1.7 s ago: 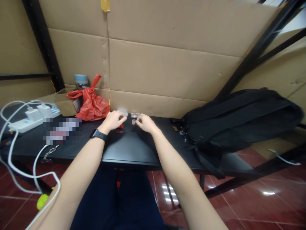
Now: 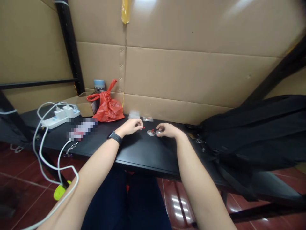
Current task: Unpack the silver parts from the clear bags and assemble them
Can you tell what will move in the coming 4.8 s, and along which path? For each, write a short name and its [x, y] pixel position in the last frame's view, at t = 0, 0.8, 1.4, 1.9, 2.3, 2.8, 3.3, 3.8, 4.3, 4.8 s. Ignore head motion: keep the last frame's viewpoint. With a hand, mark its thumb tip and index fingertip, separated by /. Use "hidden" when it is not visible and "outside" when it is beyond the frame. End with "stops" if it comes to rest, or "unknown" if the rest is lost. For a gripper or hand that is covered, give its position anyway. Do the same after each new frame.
round silver disc: [151, 133] [151, 133] [151, 133] [151, 133] [151, 133] [151, 133] [151, 133] [151, 133] [146, 124] [145, 121]
round silver disc: [158, 133] [158, 132] [149, 120] [146, 120] [146, 120] [146, 120] [145, 119] [143, 123] stops
small red pin: [143, 127] [142, 125] [142, 122] [142, 121] [142, 120] [142, 119] [143, 121] [143, 123] hidden hidden
left hand: [163, 128]/[162, 129] [162, 125]/[162, 126] [162, 124]/[162, 124] [162, 121]/[162, 122] [162, 121]/[162, 122] [163, 121]/[163, 121] [162, 118]/[163, 119] [163, 126]/[163, 127] [160, 122]/[159, 123] [163, 122]/[162, 123]
right hand: [178, 136]/[176, 130] [179, 136]/[177, 130] [169, 128]/[169, 120] [162, 126]/[164, 118] [162, 126]/[165, 119] [163, 123]/[168, 121] [165, 121]/[165, 123] [165, 125]/[165, 125] [167, 127]/[167, 127] [164, 122]/[167, 123]

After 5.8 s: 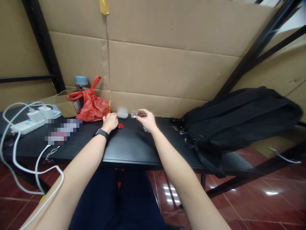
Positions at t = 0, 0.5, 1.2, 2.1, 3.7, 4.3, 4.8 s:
round silver disc: [140, 114] [141, 114] [144, 114] [141, 120] [134, 128] hidden hidden
small clear plastic bag: hidden hidden [122, 118] [133, 127] [130, 128] [131, 124] [132, 128]
left hand: [139, 118]/[142, 119] [143, 118]/[144, 120] [145, 122]/[145, 123] [155, 132]/[156, 132] [151, 135]/[153, 126] [149, 124]/[146, 127] [152, 127]/[150, 127]
right hand: [156, 118]/[158, 113] [158, 117]/[159, 112] [160, 117]/[161, 112] [161, 123]/[158, 117] [154, 131]/[154, 129] [158, 126]/[154, 119] [155, 130]/[152, 126]

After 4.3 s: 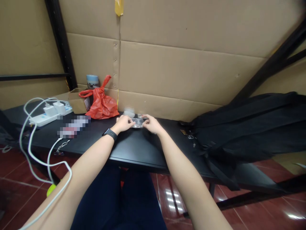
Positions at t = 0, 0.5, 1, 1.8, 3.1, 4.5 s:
small clear plastic bag: [138, 123] [139, 126] [138, 124] [139, 124] [153, 116] [153, 116]
round silver disc: hidden hidden hidden hidden [152, 125] [138, 120]
small red pin: hidden hidden hidden hidden [129, 125] [135, 119]
left hand: [155, 124]/[152, 127] [158, 126]/[156, 127] [156, 126]/[152, 128] [152, 128]/[158, 127] [150, 124]/[150, 125] [158, 121]/[155, 119]
right hand: [164, 126]/[161, 119] [161, 130]/[158, 126] [163, 127]/[162, 123] [160, 128]/[158, 125] [171, 126]/[172, 122] [158, 118]/[160, 121]

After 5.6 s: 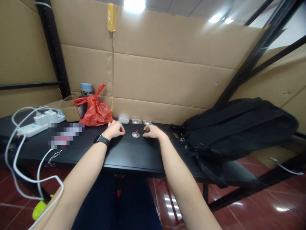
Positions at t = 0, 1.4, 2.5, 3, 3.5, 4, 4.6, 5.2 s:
round silver disc: [136, 135] [136, 135] [136, 135] [136, 135] [135, 136] [134, 126] [132, 125] [143, 121]
round silver disc: [146, 134] [133, 126] [132, 125] [133, 127] [129, 135] [131, 125] [131, 125] hidden
small red pin: [124, 133] [129, 126] [130, 124] [130, 128] [130, 132] hidden hidden hidden
left hand: [145, 135]/[144, 133] [150, 127]/[149, 122] [149, 124]/[151, 121] [156, 130]/[155, 122] [151, 132]/[152, 132] [150, 127]/[150, 127] [151, 127]/[152, 127] [147, 127]/[147, 125]
right hand: [164, 137]/[164, 132] [149, 130]/[152, 124] [154, 125]/[154, 128] [156, 126]/[155, 128] [156, 133]/[155, 132] [154, 127]/[156, 129] [151, 128]/[151, 123] [158, 126]/[160, 120]

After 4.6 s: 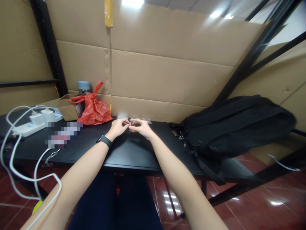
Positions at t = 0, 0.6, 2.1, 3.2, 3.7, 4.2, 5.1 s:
round silver disc: [131, 124] [142, 120] [144, 123] [138, 130] [135, 130] hidden hidden
left hand: [150, 125]/[150, 126] [146, 126]/[146, 124] [158, 140]/[157, 134] [153, 144]/[157, 139] [150, 134]/[153, 131] [151, 132]/[151, 132] [151, 131]/[149, 131]
right hand: [150, 127]/[150, 122] [157, 124]/[159, 119] [158, 129]/[162, 126] [158, 135]/[158, 133] [154, 133]/[156, 132] [159, 135]/[158, 132] [154, 129]/[154, 126]

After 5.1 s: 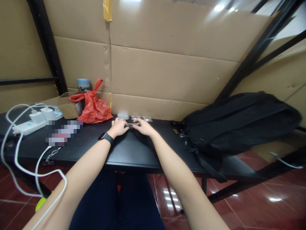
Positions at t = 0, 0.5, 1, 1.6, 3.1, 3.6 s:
small clear plastic bag: [131, 125] [133, 127] [141, 122] [153, 123] [157, 120] hidden
round silver disc: hidden hidden hidden [147, 132] [147, 131] [146, 125]
left hand: [151, 128]/[149, 129] [150, 126]/[149, 127] [144, 124]/[144, 125] [144, 125]/[144, 127] [146, 127]/[145, 128] [151, 126]/[151, 124]
right hand: [154, 127]/[154, 124] [156, 130]/[153, 129] [164, 126]/[162, 124] [170, 127]/[171, 126] [167, 135]/[165, 128] [164, 129]/[163, 122]

